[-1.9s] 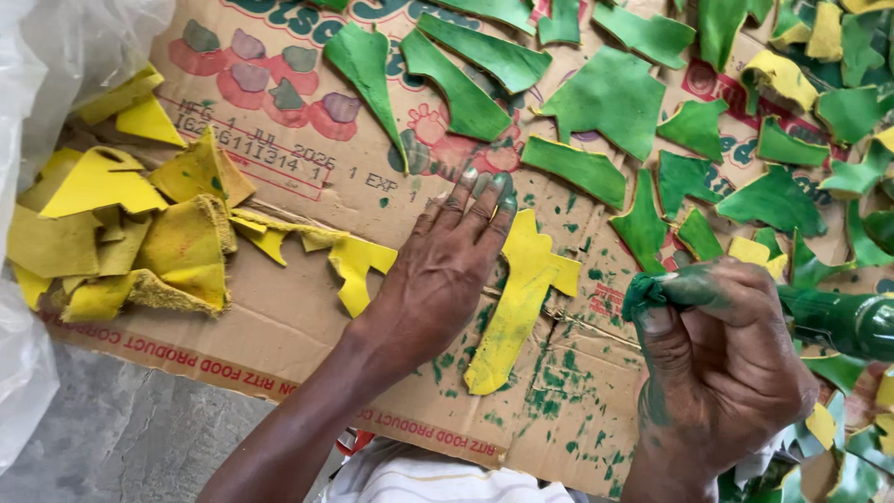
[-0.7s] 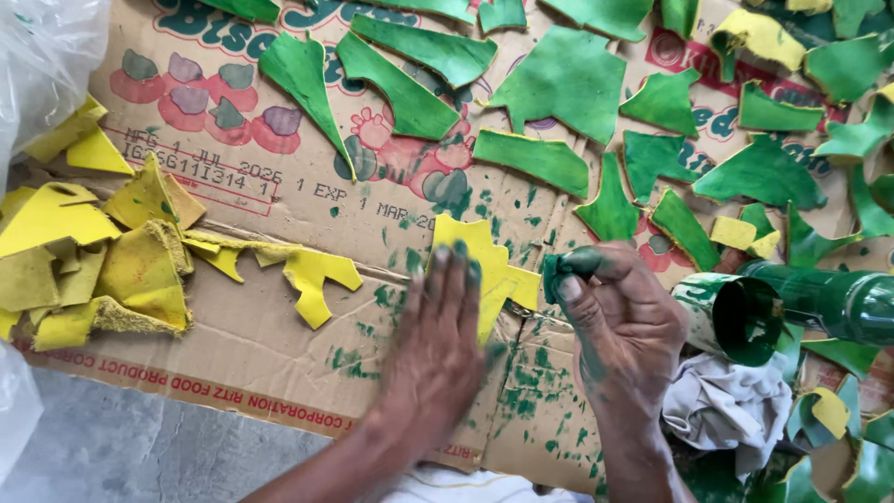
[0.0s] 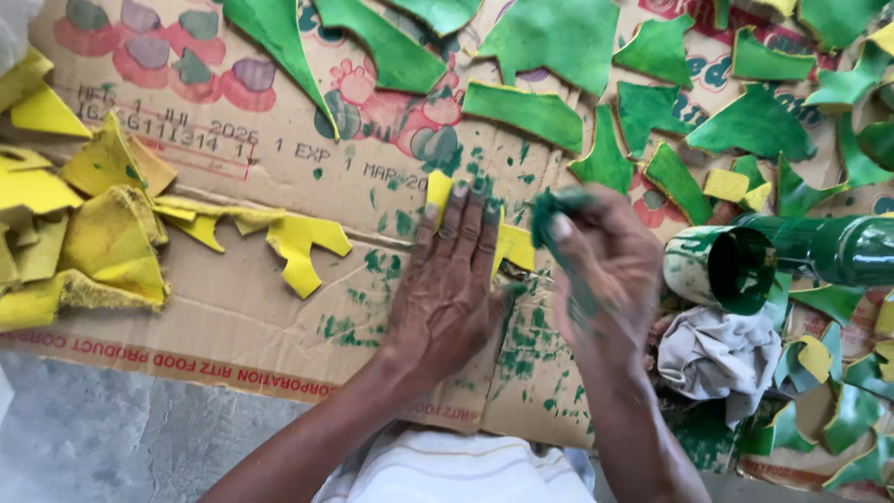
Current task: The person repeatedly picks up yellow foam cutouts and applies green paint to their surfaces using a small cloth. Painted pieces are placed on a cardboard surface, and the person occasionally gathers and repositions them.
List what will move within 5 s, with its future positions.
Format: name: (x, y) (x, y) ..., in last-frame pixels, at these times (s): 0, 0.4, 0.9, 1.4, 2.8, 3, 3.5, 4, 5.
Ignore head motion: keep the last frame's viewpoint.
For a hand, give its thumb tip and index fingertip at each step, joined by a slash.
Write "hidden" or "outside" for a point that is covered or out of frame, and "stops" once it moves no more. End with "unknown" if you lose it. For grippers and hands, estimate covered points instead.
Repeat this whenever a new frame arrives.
long jagged foam cutout: (503, 246) (471, 250) (477, 267) (490, 217) (517, 267) (603, 323) (660, 343) (570, 265) (548, 311)
small green paint-soaked cloth: (549, 219) (501, 202) (531, 183) (613, 196) (635, 271) (774, 319) outside (767, 274) (672, 308)
left hand: (513, 296)/(491, 215) (487, 390)/(478, 311) (460, 491)/(497, 451) (510, 333)/(522, 260) (502, 242)/(497, 189) (570, 338)/(587, 290) (615, 368)/(668, 243) (542, 298)/(571, 217) (489, 275)/(512, 235)
right hand: (558, 225)/(565, 204) (514, 204)/(510, 189) (552, 195)/(544, 172) (639, 214)/(627, 200) (654, 283)/(650, 261) (796, 350)/(791, 327) outside (779, 289)/(797, 271) (682, 319)/(698, 307)

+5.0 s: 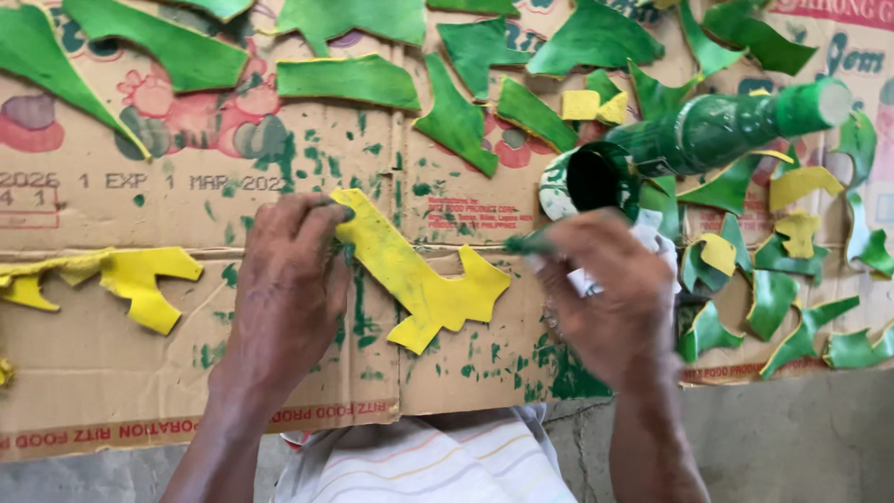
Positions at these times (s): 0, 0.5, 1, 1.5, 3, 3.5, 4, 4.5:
long jagged foam cutout: (413, 279) (388, 261) (386, 251) (394, 259) (390, 264) (388, 265) (379, 256) (380, 264)
small green paint-soaked cloth: (521, 245) (396, 273) (380, 262) (399, 276) (386, 225) (395, 232) (372, 244) (360, 185)
left hand: (337, 259)/(346, 212) (319, 256)/(307, 217) (389, 371)/(404, 326) (399, 368)/(402, 324) (385, 377)/(400, 328) (378, 379)/(392, 329) stops
right hand: (536, 253)/(541, 236) (413, 280)/(404, 265) (384, 261)/(377, 245) (419, 284)/(412, 260) (396, 245)/(398, 227) (396, 248)/(399, 228) (374, 240)/(371, 222) (364, 203)/(367, 186)

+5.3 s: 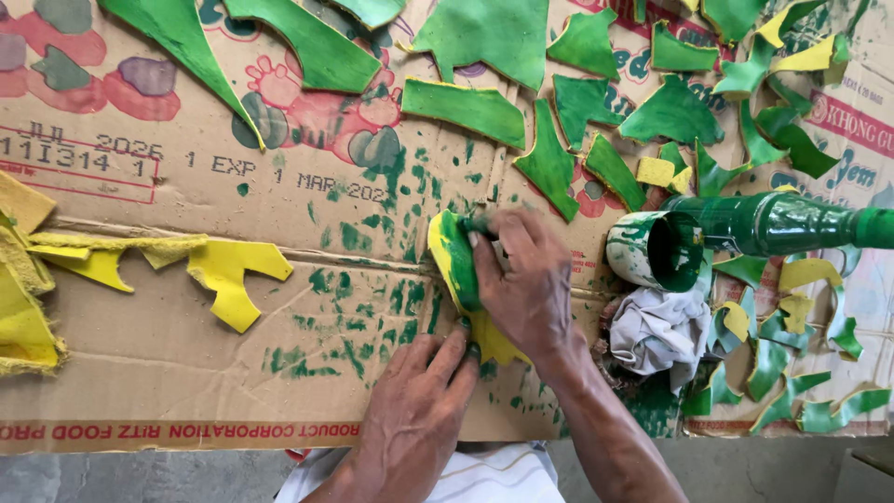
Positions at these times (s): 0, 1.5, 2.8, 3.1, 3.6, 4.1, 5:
long jagged foam cutout: (464, 286) (457, 295) (452, 288) (455, 267) stops
small green paint-soaked cloth: (471, 226) (435, 217) (433, 253) (456, 184) (457, 246) (470, 289) (461, 283)
left hand: (453, 398)/(471, 355) (451, 405)/(464, 346) (449, 404)/(462, 351) (441, 375)/(449, 325) (439, 374)/(448, 325) (440, 370)/(447, 325) (440, 366)/(445, 341)
right hand: (481, 230)/(487, 218) (447, 230)/(451, 214) (446, 254)/(444, 243) (466, 189)/(466, 174) (478, 263)/(473, 249) (476, 290)/(472, 274) (471, 283)/(469, 267)

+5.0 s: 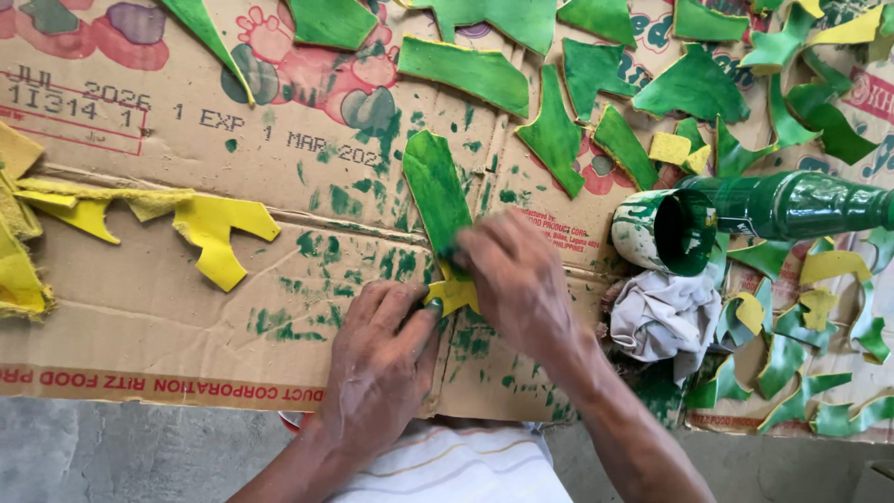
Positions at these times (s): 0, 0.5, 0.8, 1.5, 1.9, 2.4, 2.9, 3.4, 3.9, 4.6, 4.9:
long jagged foam cutout: (448, 235) (455, 239) (450, 219) (464, 246) (463, 252) (463, 252) (464, 252) (472, 243) (469, 248) (470, 244) (462, 239)
small green paint-soaked cloth: (454, 253) (456, 280) (437, 258) (437, 298) (457, 306) (460, 304) (467, 302) (496, 318) (695, 222) (534, 279) (525, 264)
left hand: (430, 337)/(435, 311) (430, 337)/(434, 311) (431, 336)/(434, 313) (403, 316)/(405, 272) (406, 318)/(417, 289) (412, 315)/(416, 289) (413, 318)/(415, 291) (450, 333)/(441, 267) (450, 336)/(447, 278) (451, 325)/(452, 269) (449, 324)/(457, 270)
right hand: (464, 254)/(461, 237) (466, 275)/(461, 258) (460, 264)/(453, 245) (461, 319)/(453, 300) (472, 316)/(462, 293) (466, 313)/(465, 293) (472, 304)/(469, 286) (519, 323)/(522, 304) (702, 234)/(708, 220) (542, 288)/(551, 273) (531, 273)/(543, 257)

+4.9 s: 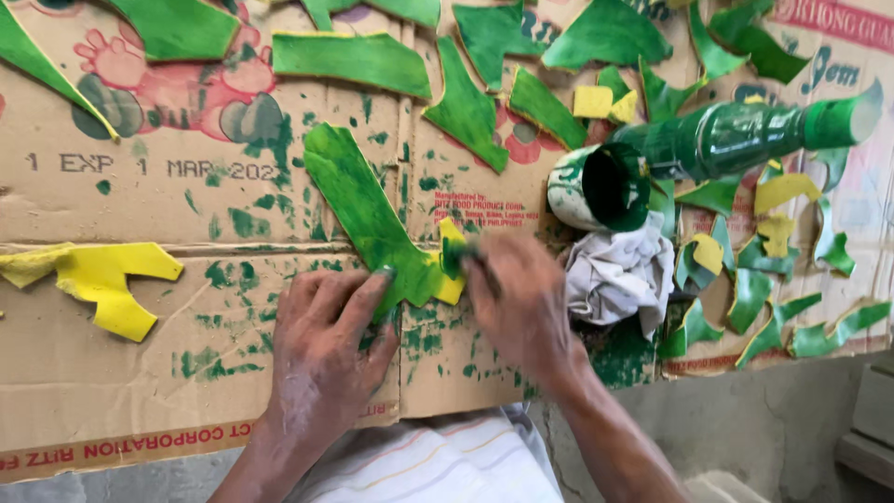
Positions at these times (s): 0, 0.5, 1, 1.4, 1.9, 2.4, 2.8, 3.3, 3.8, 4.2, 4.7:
small green paint-soaked cloth: (455, 253) (448, 251) (428, 263) (449, 286) (455, 276) (438, 225) (493, 292) (430, 255) (402, 264) (484, 287) (459, 293)
left hand: (385, 329)/(377, 274) (384, 327)/(373, 267) (386, 327)/(371, 263) (384, 324)/(370, 265) (385, 323)/(370, 265) (379, 322)/(364, 262) (380, 322)/(365, 262) (377, 319)/(360, 261) (377, 323)/(360, 265) (374, 328)/(359, 267) (366, 325)/(354, 266)
right hand: (465, 261)/(472, 242) (455, 258)/(461, 236) (441, 282)/(444, 265) (450, 282)/(453, 269) (465, 281)/(469, 263) (451, 231)/(449, 218) (506, 291)/(499, 281) (459, 255)/(443, 245) (432, 268)/(418, 257) (501, 288)/(500, 278) (482, 287)/(463, 274)

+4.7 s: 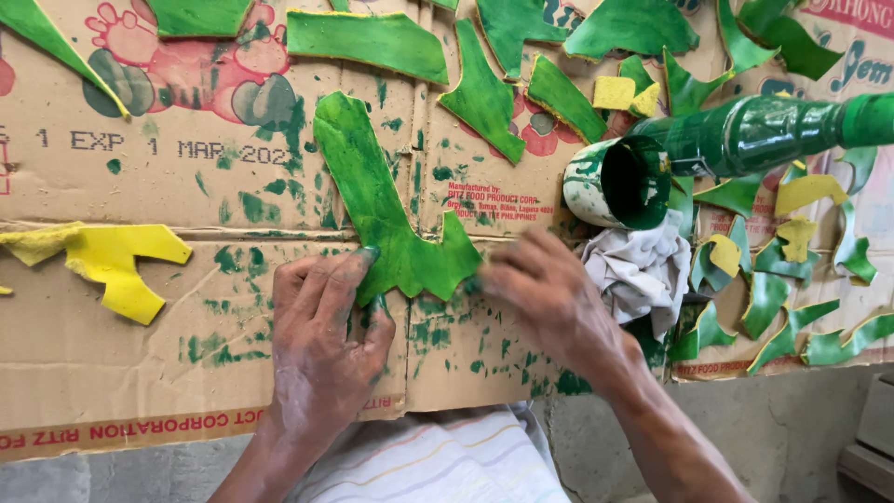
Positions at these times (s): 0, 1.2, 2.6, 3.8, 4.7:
long jagged foam cutout: (383, 222) (383, 229) (377, 246) (424, 230) (163, 215)
small green paint-soaked cloth: (472, 285) (431, 199) (370, 242) (514, 317) (406, 380)
left hand: (378, 313)/(369, 252) (369, 326)/(358, 253) (341, 345)/(296, 253) (428, 245)/(366, 136) (286, 280)/(317, 177)
right hand: (496, 280)/(478, 266) (449, 217)/(446, 202) (379, 246)/(375, 231) (526, 329)/(552, 314) (420, 382)/(464, 357)

